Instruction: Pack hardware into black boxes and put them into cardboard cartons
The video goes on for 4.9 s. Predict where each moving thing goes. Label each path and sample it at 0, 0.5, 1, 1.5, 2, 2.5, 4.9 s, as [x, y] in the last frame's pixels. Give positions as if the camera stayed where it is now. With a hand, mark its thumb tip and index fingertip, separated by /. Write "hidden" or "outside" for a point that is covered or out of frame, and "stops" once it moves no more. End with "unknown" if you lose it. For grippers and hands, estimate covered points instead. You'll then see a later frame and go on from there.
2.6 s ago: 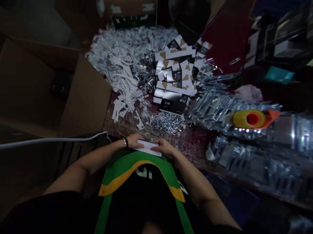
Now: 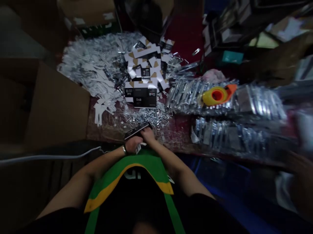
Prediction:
small black product box: [137, 131] [137, 129] [145, 128] [134, 127] [134, 127] [138, 128] hidden
bagged metal hardware piece: [197, 131] [199, 127] [146, 136] hidden hidden hidden hidden
left hand: [141, 145]/[142, 143] [136, 140]/[141, 136] [135, 136]/[134, 130] [126, 118]/[129, 116] [114, 131]/[117, 131] [137, 133]/[139, 132] [49, 72]/[44, 69]
right hand: [141, 136]/[138, 133] [190, 129]/[200, 129] [147, 138]/[147, 134] [126, 106]/[122, 104] [118, 92]/[118, 91] [143, 134]/[141, 132] unknown

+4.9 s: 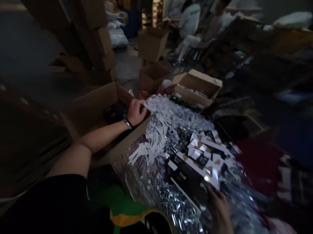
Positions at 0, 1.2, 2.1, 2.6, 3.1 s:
small black product box: hidden [154, 207] [157, 196] stops
white plastic piece: hidden hidden [148, 147] [146, 149] [149, 169]
left hand: [150, 115]/[148, 110] [152, 199]/[156, 188] unknown

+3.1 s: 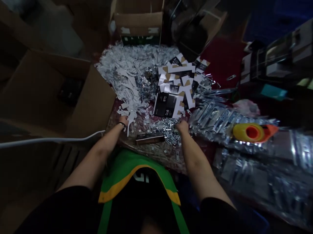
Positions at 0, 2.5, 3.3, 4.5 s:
left hand: [128, 119]/[127, 119] [140, 144]/[142, 137] [143, 125]/[144, 123] [148, 143]/[150, 142]

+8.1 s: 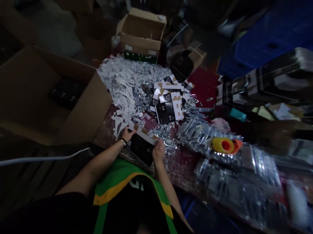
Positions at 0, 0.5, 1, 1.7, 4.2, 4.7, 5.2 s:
small black product box: [143, 146] [136, 154] [137, 162] [148, 153] stops
row of bagged metal hardware: [232, 189] [232, 189] [232, 189] [232, 189] hidden hidden [204, 174]
white plastic piece: hidden hidden hidden hidden hidden [143, 132] [131, 115]
left hand: [135, 131]/[131, 128] [129, 147]/[131, 141] [131, 165]/[131, 160] [141, 140]/[142, 140] unknown
right hand: [158, 142]/[154, 140] [148, 153]/[151, 146] [139, 169]/[138, 165] [164, 164]/[166, 166] unknown

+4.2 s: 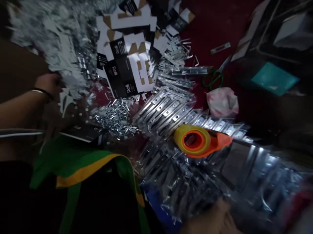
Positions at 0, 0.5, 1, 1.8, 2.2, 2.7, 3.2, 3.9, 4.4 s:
bagged metal hardware piece: hidden hidden [117, 143] [122, 135] [70, 136] hidden hidden hidden hidden
white plastic piece: hidden [9, 113] [25, 85] hidden hidden hidden hidden hidden hidden

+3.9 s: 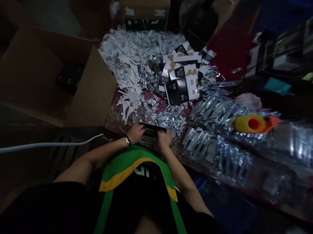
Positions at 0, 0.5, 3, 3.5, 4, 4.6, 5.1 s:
small black product box: [181, 90] [181, 90] [160, 94] [153, 122] [146, 144] [148, 124] [146, 126]
left hand: [141, 133]/[144, 130] [143, 135]/[148, 126] [106, 57]/[100, 43] [144, 111]/[141, 102] [139, 141]/[143, 139] [136, 92]/[131, 90] [131, 104]/[129, 105]
right hand: [160, 134]/[158, 131] [154, 139]/[156, 128] [169, 90]/[176, 81] [167, 117]/[176, 110] [151, 142]/[148, 140] [150, 128]/[148, 127] [185, 104]/[187, 104]

